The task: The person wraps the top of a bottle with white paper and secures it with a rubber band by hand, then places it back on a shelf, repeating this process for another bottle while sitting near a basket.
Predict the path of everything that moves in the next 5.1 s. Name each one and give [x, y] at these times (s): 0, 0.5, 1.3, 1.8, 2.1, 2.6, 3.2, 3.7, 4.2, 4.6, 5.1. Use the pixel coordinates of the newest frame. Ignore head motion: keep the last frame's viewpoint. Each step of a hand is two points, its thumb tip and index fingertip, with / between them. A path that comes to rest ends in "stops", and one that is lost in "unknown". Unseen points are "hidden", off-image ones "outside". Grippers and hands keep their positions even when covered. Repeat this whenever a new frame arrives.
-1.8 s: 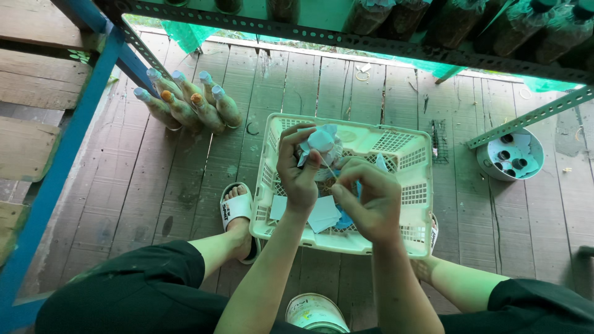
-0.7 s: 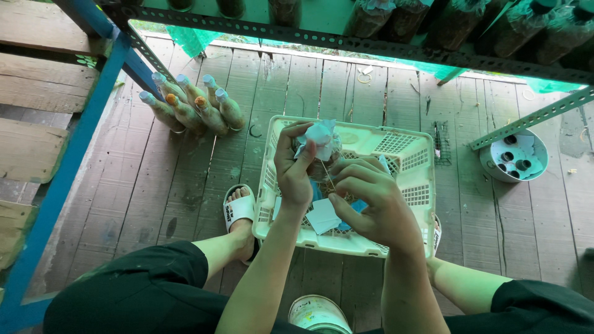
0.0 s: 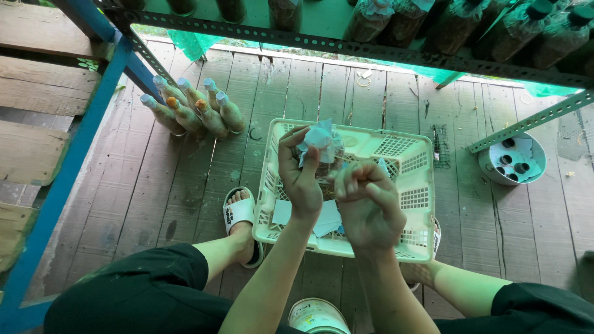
short filled glass bottle: [323, 158] [316, 161] [317, 167] [316, 169] [314, 170] [322, 169] [330, 170] [338, 177] [329, 170] [346, 176] [351, 181]
crumpled white paper cover: [319, 139] [316, 147] [324, 155] [322, 159] [323, 162] [338, 165] [347, 164] [353, 163] [335, 149] [352, 165] [356, 174]
rubber band: [332, 165] [330, 160] [331, 169] [330, 169] [333, 169] hidden hidden hidden [359, 147] [356, 175] hidden
left hand: [313, 145]/[307, 130] [318, 160]/[305, 138] [328, 166]/[316, 146] [318, 170]/[314, 150] [323, 177]/[319, 154] [346, 191]/[340, 161] [356, 188]/[357, 171] [358, 189]/[352, 167] [330, 154]/[325, 140] [355, 176]/[347, 153] [342, 164]/[348, 164]
right hand: [371, 188]/[356, 173] [370, 188]/[347, 142] [383, 174]/[344, 144] [371, 174]/[336, 150] [371, 178]/[335, 151] [380, 183]/[351, 154] [373, 176]/[352, 160] [370, 173]/[352, 170] [386, 155]/[379, 145] [374, 165]/[359, 149] [373, 167]/[363, 158]

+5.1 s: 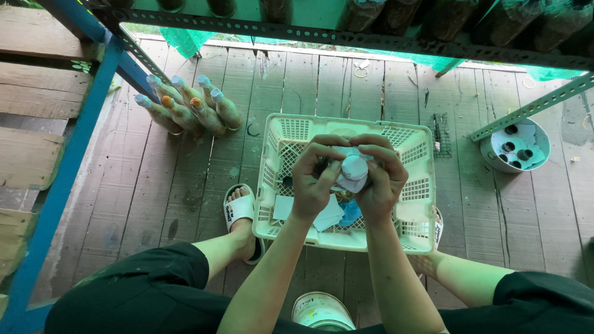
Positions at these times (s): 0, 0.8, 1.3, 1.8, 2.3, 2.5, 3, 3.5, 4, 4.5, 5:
crumpled white paper cover: [353, 168] [354, 176] [355, 161] [366, 161] [354, 161] [351, 165] [350, 169] [345, 172] [341, 164] [358, 158] [358, 159]
left hand: [338, 159]/[345, 159] [340, 164]/[350, 160] [333, 153]/[346, 145] [360, 166]/[356, 139] [340, 163]/[347, 145] [340, 161]/[347, 148] [347, 153]/[344, 151] [347, 154]/[339, 161] [325, 140]/[333, 156] [343, 146]/[343, 143] [337, 147]/[340, 140]
right hand: [370, 161]/[359, 152] [370, 166]/[361, 162] [354, 174]/[359, 146] [361, 173]/[369, 149] [376, 174]/[372, 151] [373, 168]/[362, 151] [364, 162]/[360, 157] [359, 157]/[362, 158] [331, 190]/[341, 137] [360, 174]/[357, 131] [377, 165]/[358, 132]

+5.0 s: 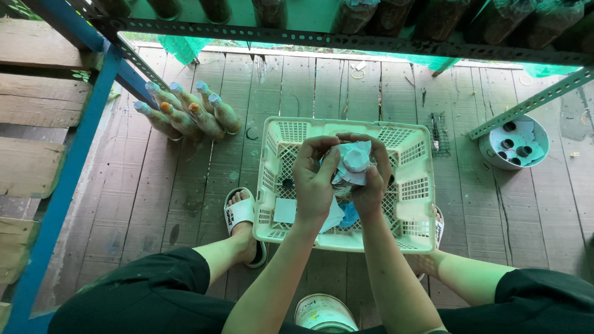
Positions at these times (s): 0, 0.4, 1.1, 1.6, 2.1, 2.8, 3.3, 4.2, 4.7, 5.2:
short filled glass bottle: [349, 175] [347, 176] [342, 180] [343, 178] [341, 180] [327, 177] [330, 152] [311, 14] [309, 4] [309, 11]
crumpled white paper cover: [354, 161] [350, 168] [342, 173] [346, 172] [343, 173] [326, 167] [331, 136] outside outside outside
left hand: [333, 148]/[335, 142] [336, 151]/[334, 149] [332, 154]/[327, 152] [348, 158]/[339, 149] [339, 154]/[335, 155] [318, 148]/[313, 151] [308, 145]/[298, 105] [318, 25]/outside [318, 20]/outside [315, 31]/[289, 5]
right hand: [372, 166]/[354, 133] [379, 159]/[346, 138] [349, 152]/[342, 158] [367, 153]/[346, 152] [350, 164]/[344, 156] [305, 215]/[320, 132] [316, 174]/[341, 128] [305, 31]/outside [314, 18]/outside [313, 26]/outside

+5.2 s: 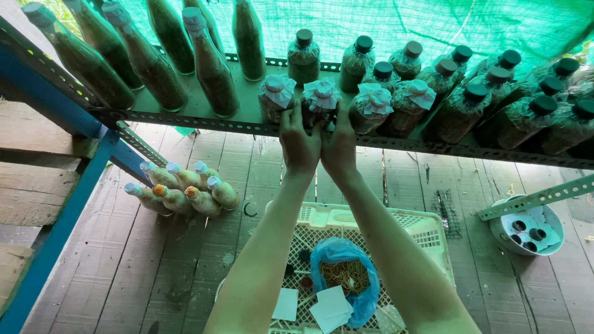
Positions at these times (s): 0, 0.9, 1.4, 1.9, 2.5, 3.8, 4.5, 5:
white paper square: [332, 304] [332, 304] [332, 304] [332, 304] [329, 305] [331, 278] [332, 264] [327, 235]
left hand: [324, 123]/[299, 100] [324, 121]/[303, 99] [322, 120]/[301, 98] [317, 195]/[312, 186] [320, 307]/[314, 297] [330, 281]/[324, 283] [337, 258]/[339, 258] [334, 237]/[333, 226]
right hand: [323, 122]/[341, 95] [318, 123]/[340, 98] [321, 132]/[334, 103] [332, 226]/[333, 215] [335, 299]/[332, 293] [338, 292]/[342, 292] [338, 277]/[346, 289] [373, 243]/[371, 252]

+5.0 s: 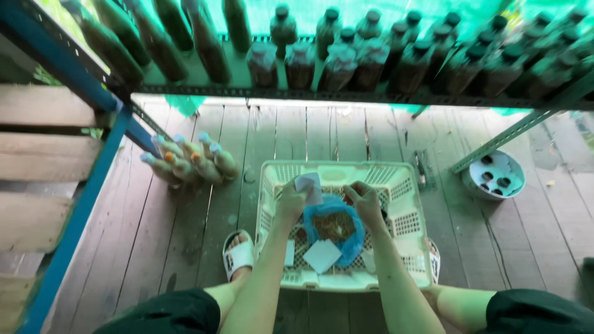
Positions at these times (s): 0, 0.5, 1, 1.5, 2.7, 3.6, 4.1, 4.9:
white paper square: [308, 188] [325, 149] [374, 78] [382, 82] [309, 185] [312, 237] [313, 227] [322, 225]
short bottle with plastic-wrapped neck: [408, 71] [408, 71] [408, 71] [401, 78] [343, 190] [330, 233] [334, 243] [340, 236]
black bottle cap: [420, 46] [420, 46] [420, 46] [410, 55] [352, 173] [337, 216] [348, 245] [350, 235]
left hand: [311, 183]/[311, 176] [333, 152]/[340, 140] [372, 83]/[375, 63] [385, 87]/[385, 70] [304, 180]/[302, 175] [312, 209]/[334, 211] [315, 221]/[330, 220] [332, 232]/[319, 212]
right hand: [345, 187]/[343, 194] [380, 121]/[386, 117] [402, 81]/[426, 69] [393, 89]/[416, 71] [346, 211]/[369, 176] [347, 250]/[353, 210] [333, 252]/[336, 222] [337, 250]/[342, 223]

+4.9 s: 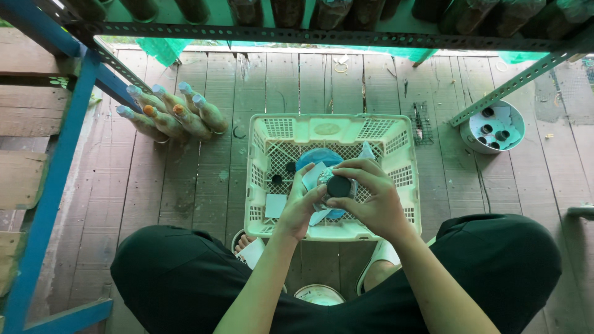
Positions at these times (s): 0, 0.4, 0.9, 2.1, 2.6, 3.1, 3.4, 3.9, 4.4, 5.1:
white paper square: [315, 177] [313, 176] [311, 177] [310, 179] [307, 177] [294, 173] [296, 177] [303, 175] [304, 174] [330, 175]
short bottle with plastic-wrapped neck: [331, 188] [330, 187] [329, 187] [330, 185] [330, 188] [313, 180] [312, 185] [321, 181] [331, 173] [326, 197]
black bottle cap: [339, 186] [338, 184] [336, 185] [336, 183] [353, 167] [351, 166] [339, 198] hidden hidden hidden
left hand: [324, 184]/[312, 164] [323, 184]/[311, 165] [323, 187]/[311, 163] [326, 189]/[310, 165] [321, 186]/[308, 165] [303, 177]/[294, 162] [305, 182]/[296, 167] [313, 178]/[304, 166] [300, 165]/[300, 157] [338, 210]/[328, 166]
right hand: [327, 202]/[333, 175] [327, 196]/[333, 171] [327, 199]/[330, 172] [333, 195]/[331, 172] [359, 173]/[346, 154] [357, 155]/[347, 167] [337, 187]/[339, 197] [347, 172]/[344, 163] [323, 197]/[337, 151] [311, 208]/[324, 182]

